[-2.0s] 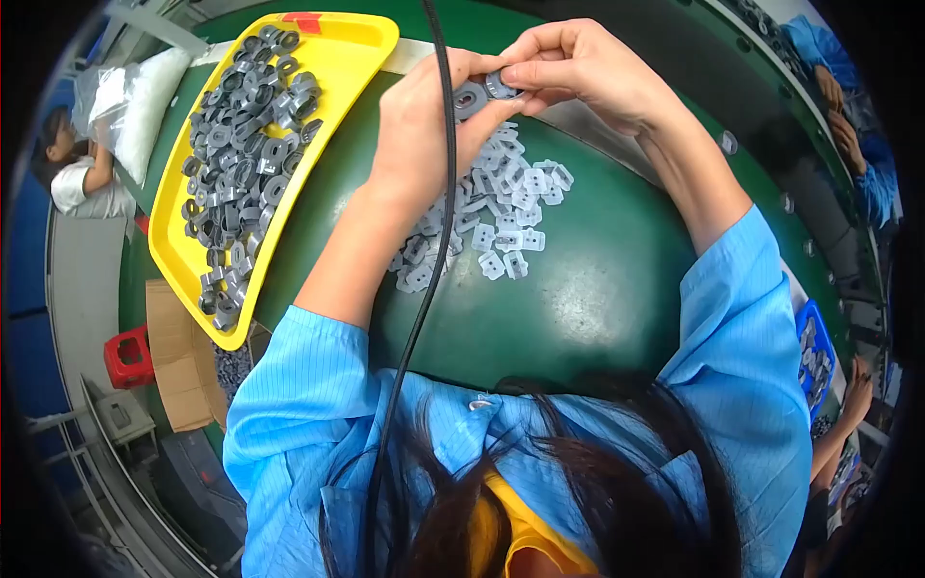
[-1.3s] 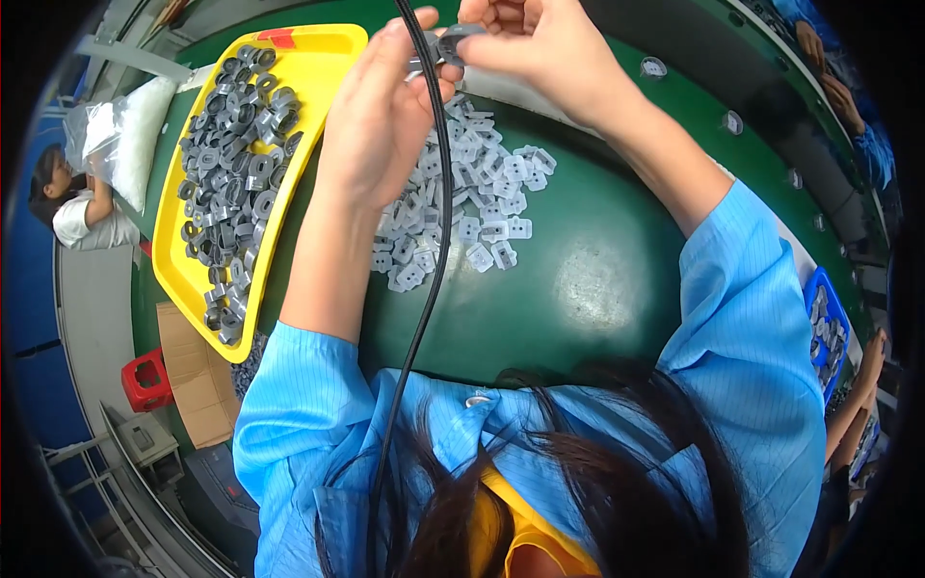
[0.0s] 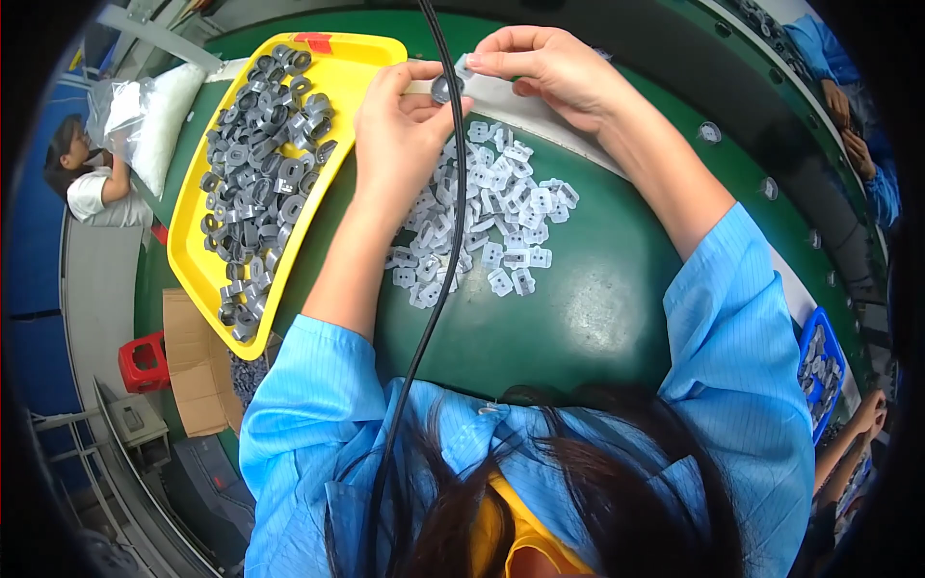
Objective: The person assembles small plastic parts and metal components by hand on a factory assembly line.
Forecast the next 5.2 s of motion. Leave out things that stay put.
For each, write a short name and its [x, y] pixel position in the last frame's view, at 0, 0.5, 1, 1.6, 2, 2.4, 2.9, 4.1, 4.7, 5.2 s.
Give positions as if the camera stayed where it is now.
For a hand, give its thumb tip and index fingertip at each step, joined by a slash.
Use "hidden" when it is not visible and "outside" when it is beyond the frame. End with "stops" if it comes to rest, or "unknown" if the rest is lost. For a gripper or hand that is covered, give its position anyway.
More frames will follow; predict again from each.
dark gray plastic ring: [445, 88] [443, 90] [474, 116] [533, 45] [551, 48] [574, 51] stops
small light gray plate: [465, 66] [445, 89] [474, 116] [533, 45] [551, 48] [574, 51] stops
handful of dark gray rings: hidden hidden hidden hidden [320, 95] [354, 79] [426, 89] [427, 111] [428, 123] [438, 127]
dark gray plastic ring: hidden hidden hidden hidden hidden hidden hidden hidden [435, 88] [464, 85]
left hand: [467, 103]/[438, 77] [481, 92]/[452, 55] [492, 129]/[493, 87] [343, 110]/[345, 52] [326, 106]/[325, 69] [336, 39]/[358, 30] [444, 98]/[418, 60] [452, 115]/[439, 83] [416, 61]/[442, 73] [453, 73]/[462, 75]
right hand: [470, 63]/[477, 68] [469, 78]/[470, 66] [487, 107]/[486, 95] [533, 47]/[539, 39] [504, 74]/[494, 62] [494, 107]/[483, 87] [484, 110]/[484, 94] [466, 82]/[462, 89] [449, 81]/[454, 70] [469, 75]/[465, 69]

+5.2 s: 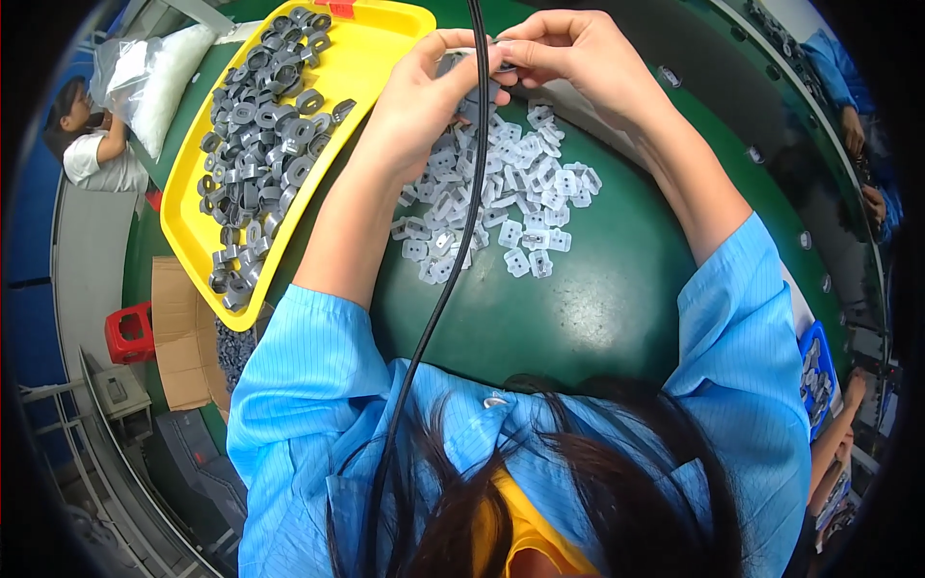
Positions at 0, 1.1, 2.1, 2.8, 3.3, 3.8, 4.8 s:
handful of dark gray rings: [471, 98] [521, 78] stops
dark gray plastic ring: [499, 61] [583, 34] hidden hidden hidden hidden hidden
dark gray plastic ring: hidden [468, 55] [513, 63] [525, 83] [501, 70] [585, 52] hidden
small light gray plate: hidden hidden [514, 53] [526, 82] [514, 66] [585, 52] hidden
dark gray plastic ring: hidden hidden hidden hidden hidden [489, 48] [511, 76]
left hand: [492, 46]/[497, 51] [488, 71]/[479, 48] [512, 83]/[477, 50] [534, 102]/[509, 66] [513, 88]/[502, 48] [482, 43]/[481, 24] [522, 90]/[505, 52]
right hand: [506, 51]/[500, 45] [580, 28]/[585, 31] [519, 51]/[514, 47] [531, 77]/[529, 74] [530, 78]/[526, 63] [579, 44]/[587, 36] [530, 56]/[522, 48]

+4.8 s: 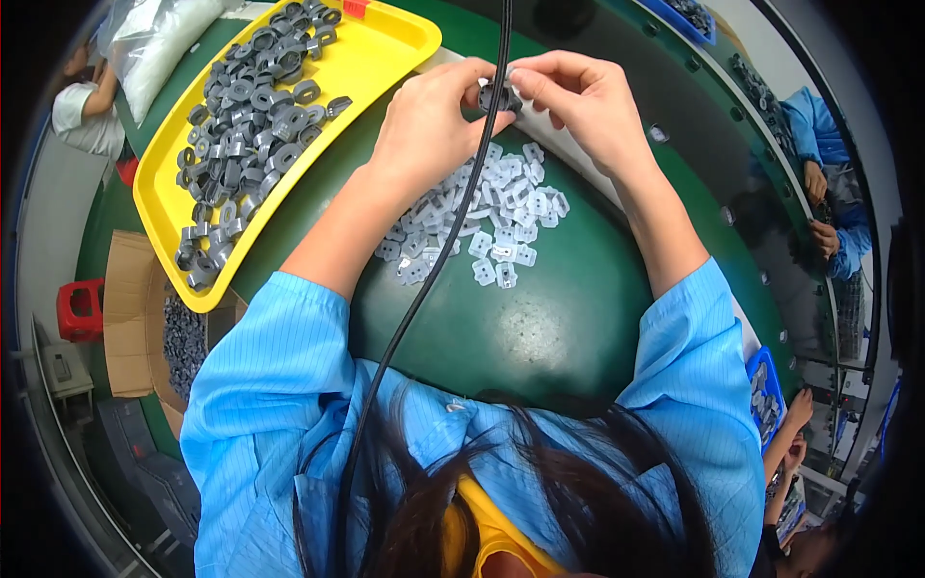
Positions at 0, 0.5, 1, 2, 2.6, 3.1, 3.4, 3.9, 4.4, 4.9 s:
dark gray plastic ring: [497, 97] [502, 96] [491, 85] [493, 87] [519, 118] [517, 92] [552, 98] [661, 135] stops
dark gray plastic ring: hidden hidden hidden hidden hidden hidden [511, 110] [467, 112] [495, 86] [490, 87]
left hand: [503, 112]/[494, 75] [494, 120]/[492, 81] [492, 107]/[479, 68] [502, 105]/[476, 74] [510, 148]/[526, 98] [513, 108]/[519, 65] [524, 132]/[514, 77] [470, 127]/[478, 96] [480, 74]/[489, 70] [490, 111]/[479, 76]
right hand: [517, 81]/[511, 73] [517, 91]/[518, 83] [495, 82]/[497, 88] [499, 90]/[508, 84] [518, 119]/[514, 114] [509, 85]/[506, 80] [537, 95]/[534, 81] [570, 176]/[577, 151] [574, 136]/[570, 126] [532, 138]/[561, 145]

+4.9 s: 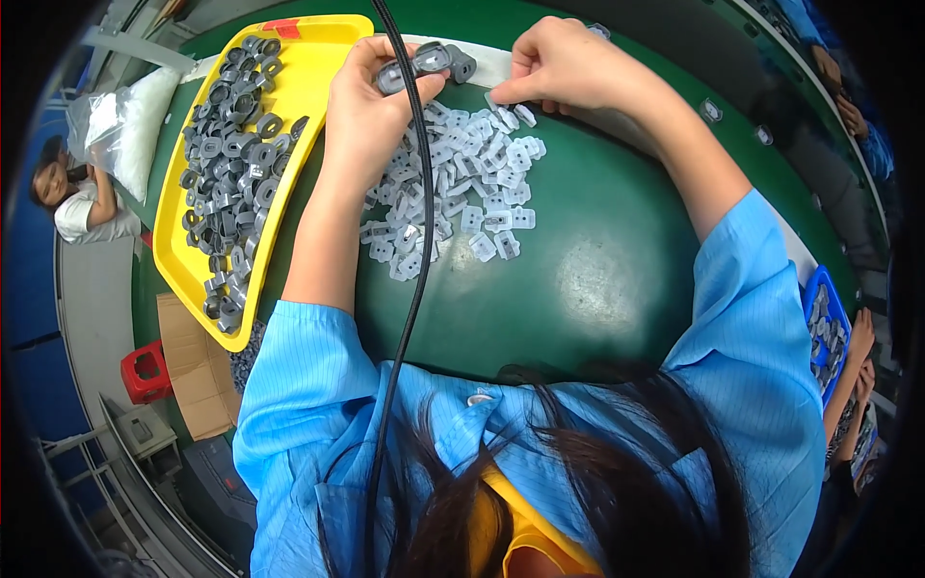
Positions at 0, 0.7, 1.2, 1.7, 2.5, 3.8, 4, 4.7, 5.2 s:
dark gray plastic ring: [429, 59] [458, 62] [484, 76] [464, 76] hidden [635, 60] [635, 60] hidden hidden
dark gray plastic ring: [393, 77] [439, 91] [443, 85] [428, 81] [407, 75] [470, 72] [476, 75] [525, 94] [563, 111]
left hand: [443, 82]/[420, 51] [488, 80]/[449, 49] [497, 103]/[491, 56] [439, 54]/[463, 41] [411, 76]/[409, 62] [492, 93]/[472, 50] [500, 94]/[478, 47] [507, 104]/[507, 67] [560, 136]/[559, 84]
right hand: [500, 93]/[537, 89] [466, 56]/[471, 49] [491, 85]/[481, 77] [480, 72]/[477, 56] [510, 92]/[535, 85] [482, 71]/[490, 54] [477, 67]/[482, 62] [512, 72]/[513, 64] [568, 103]/[545, 77]

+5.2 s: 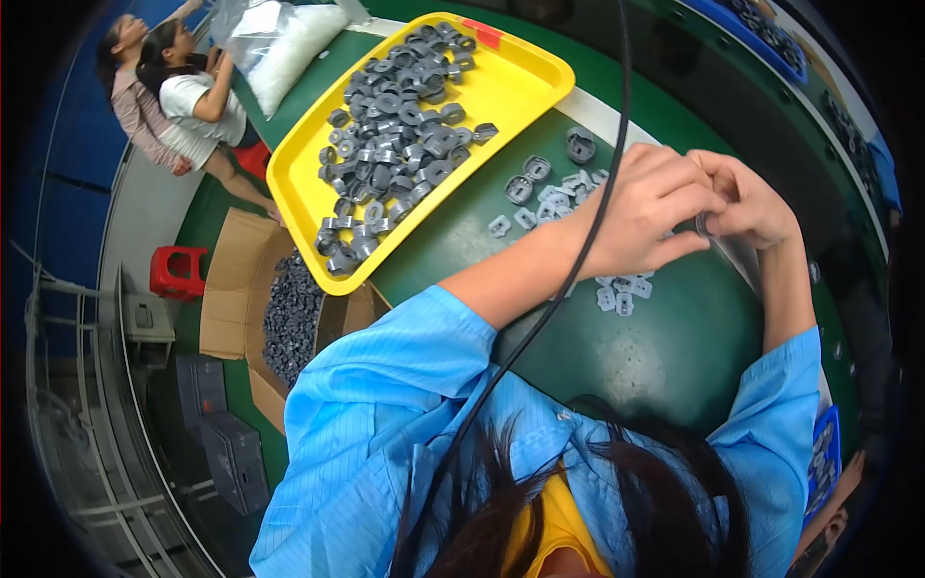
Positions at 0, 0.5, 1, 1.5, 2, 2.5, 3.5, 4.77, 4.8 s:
dark gray plastic ring: [705, 223] [733, 199] [758, 176] stops
dark gray plastic ring: [536, 168] [545, 171] [565, 156] [586, 141] [645, 139] [655, 154] [679, 166] hidden hidden
dark gray plastic ring: [519, 189] hidden hidden hidden [624, 152] [637, 171] [637, 164] [652, 162] [655, 167]
small light gray plate: hidden hidden hidden [641, 183] [648, 136] [650, 149] [672, 162] hidden hidden
left hand: [697, 239]/[717, 205] [545, 179]/[542, 147] [634, 149]/[628, 114] [616, 148]/[600, 110] [647, 158]/[626, 120] [652, 168]/[645, 135] [638, 142]/[636, 141] [652, 177]/[647, 144] [652, 181]/[650, 146]
right hand: [710, 218]/[701, 191] [723, 131]/[732, 114] [659, 184]/[658, 172] [657, 189]/[645, 173] [657, 141]/[655, 140] [655, 150]/[657, 147] [666, 166]/[667, 146] [656, 156]/[654, 147] [659, 154]/[653, 148]

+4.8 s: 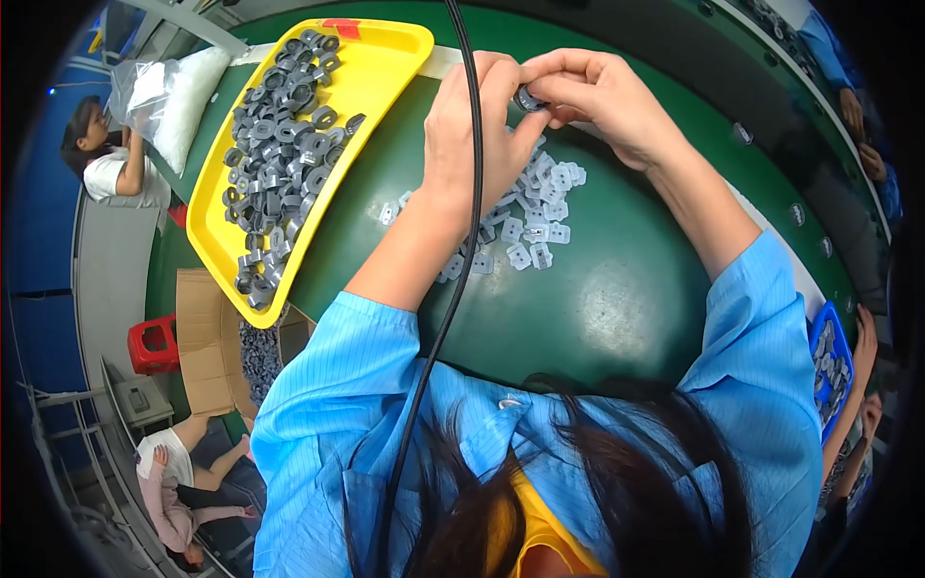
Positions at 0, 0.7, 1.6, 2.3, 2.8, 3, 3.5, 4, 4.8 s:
dark gray plastic ring: [530, 98] [597, 49] [694, 100] stops
dark gray plastic ring: hidden hidden [501, 81] [490, 79] [527, 76] [539, 80] [547, 84] [539, 89] [615, 59]
small light gray plate: hidden hidden [552, 117] [558, 125] [539, 75] [543, 81] [547, 84] [539, 89] [615, 59]
dark gray plastic ring: hidden hidden [516, 77] [516, 77] hidden hidden hidden hidden [477, 69]
left hand: [538, 114]/[521, 78] [474, 90]/[453, 39] [516, 86]/[517, 57] [486, 97]/[484, 63] [513, 75]/[525, 58] [517, 75]/[530, 66] [557, 107]/[553, 64] [562, 105]/[559, 70] [481, 73]/[474, 60]
right hand: [532, 83]/[528, 79] [586, 44]/[585, 38] [567, 134]/[568, 110] [568, 126]/[557, 117] [546, 79]/[555, 80] [554, 83]/[566, 82] [550, 80]/[553, 79] [563, 82]/[555, 77] [544, 146]/[531, 121]

